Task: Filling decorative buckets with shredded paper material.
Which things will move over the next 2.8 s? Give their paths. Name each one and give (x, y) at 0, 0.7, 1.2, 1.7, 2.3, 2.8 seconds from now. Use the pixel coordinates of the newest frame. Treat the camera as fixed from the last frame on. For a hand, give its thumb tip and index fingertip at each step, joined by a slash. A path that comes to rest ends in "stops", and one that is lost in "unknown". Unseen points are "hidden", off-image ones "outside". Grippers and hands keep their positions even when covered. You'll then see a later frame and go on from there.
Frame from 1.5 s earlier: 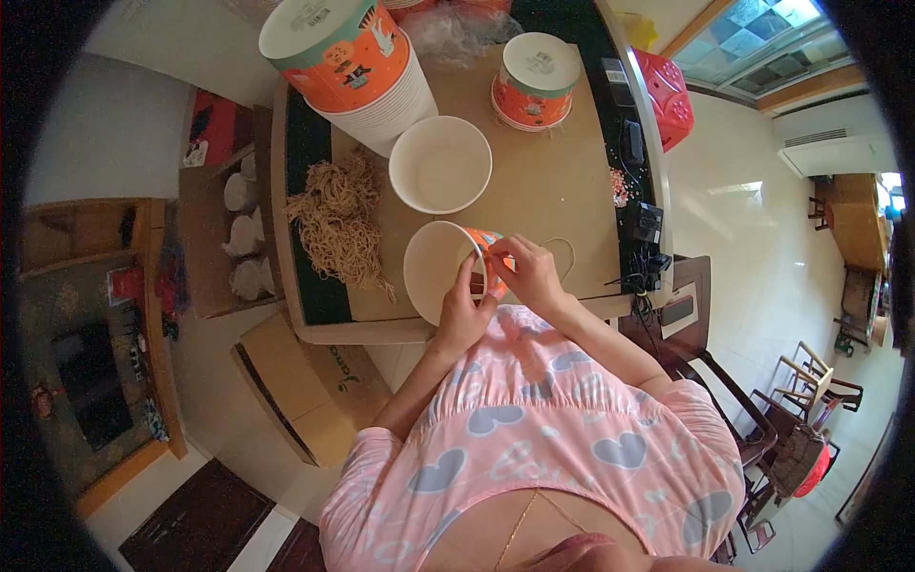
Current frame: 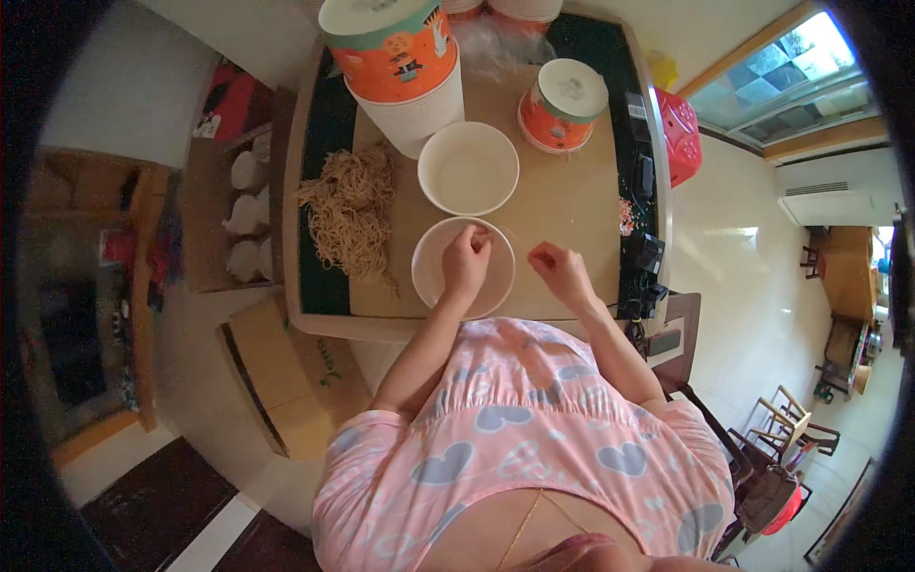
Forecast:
orange paper bucket with white interior: (463, 267) (472, 275) (482, 276) (480, 288) (491, 289) (494, 270)
tan twine piece: (489, 236) (501, 256) (519, 260) (523, 277) stops
left hand: (489, 242)/(481, 233) (491, 248)/(494, 254) (509, 263)/(500, 271) (519, 276)/(518, 286) (518, 277)/(524, 287) (524, 271)/(526, 279)
right hand: (534, 260)/(535, 257) (510, 291)/(504, 284) (526, 274)/(526, 265) (525, 283)/(531, 281) (536, 286)/(536, 282) (541, 289)/(536, 283)

